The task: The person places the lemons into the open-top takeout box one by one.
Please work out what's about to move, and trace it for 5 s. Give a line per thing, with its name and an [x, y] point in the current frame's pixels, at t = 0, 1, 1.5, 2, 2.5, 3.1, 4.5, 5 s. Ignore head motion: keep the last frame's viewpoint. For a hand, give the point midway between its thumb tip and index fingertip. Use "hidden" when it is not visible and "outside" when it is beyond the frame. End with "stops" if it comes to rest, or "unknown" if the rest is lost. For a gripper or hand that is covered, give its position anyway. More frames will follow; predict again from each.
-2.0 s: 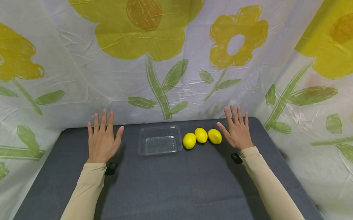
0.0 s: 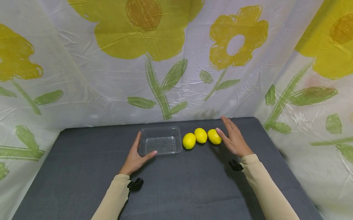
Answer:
yellow lemon: [215, 137] [215, 137] [214, 136] [216, 131] [193, 130] [166, 134] [157, 141] [158, 141]
right hand: [216, 123] [215, 136] [213, 136] [214, 133] [192, 131] [164, 135] [154, 139] [158, 136]

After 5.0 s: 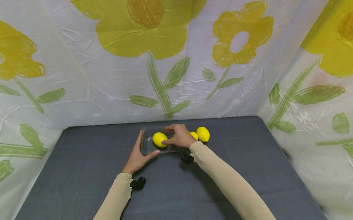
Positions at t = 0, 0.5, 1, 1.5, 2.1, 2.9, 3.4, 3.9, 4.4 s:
yellow lemon: [203, 134] [203, 134] [203, 134] [203, 134] [203, 134] [205, 131] [190, 128] [173, 133] [168, 137]
right hand: [160, 135] [174, 132] [191, 128] [201, 129] [200, 133] [201, 131] [187, 128] [170, 133] [165, 137]

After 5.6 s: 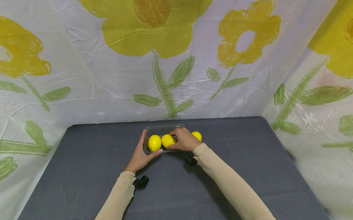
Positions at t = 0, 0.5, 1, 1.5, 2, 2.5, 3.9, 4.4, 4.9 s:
yellow lemon: [196, 137] [196, 137] [196, 137] [196, 137] [196, 137] [196, 139] [182, 134] [172, 135] [175, 134]
right hand: [165, 141] [166, 138] [171, 135] [184, 132] [193, 135] [191, 138] [177, 133] [168, 135] [171, 133]

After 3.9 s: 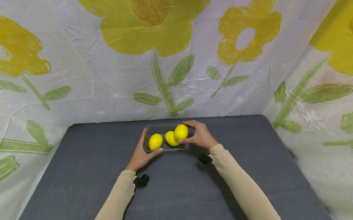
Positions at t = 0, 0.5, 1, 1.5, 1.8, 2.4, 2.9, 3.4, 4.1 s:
yellow lemon: [181, 133] [172, 134] [175, 133] [180, 131] [178, 135] [177, 139] stops
right hand: [178, 132] [168, 134] [171, 132] [175, 131] [174, 135] [173, 137] [172, 136] [173, 137] [176, 137]

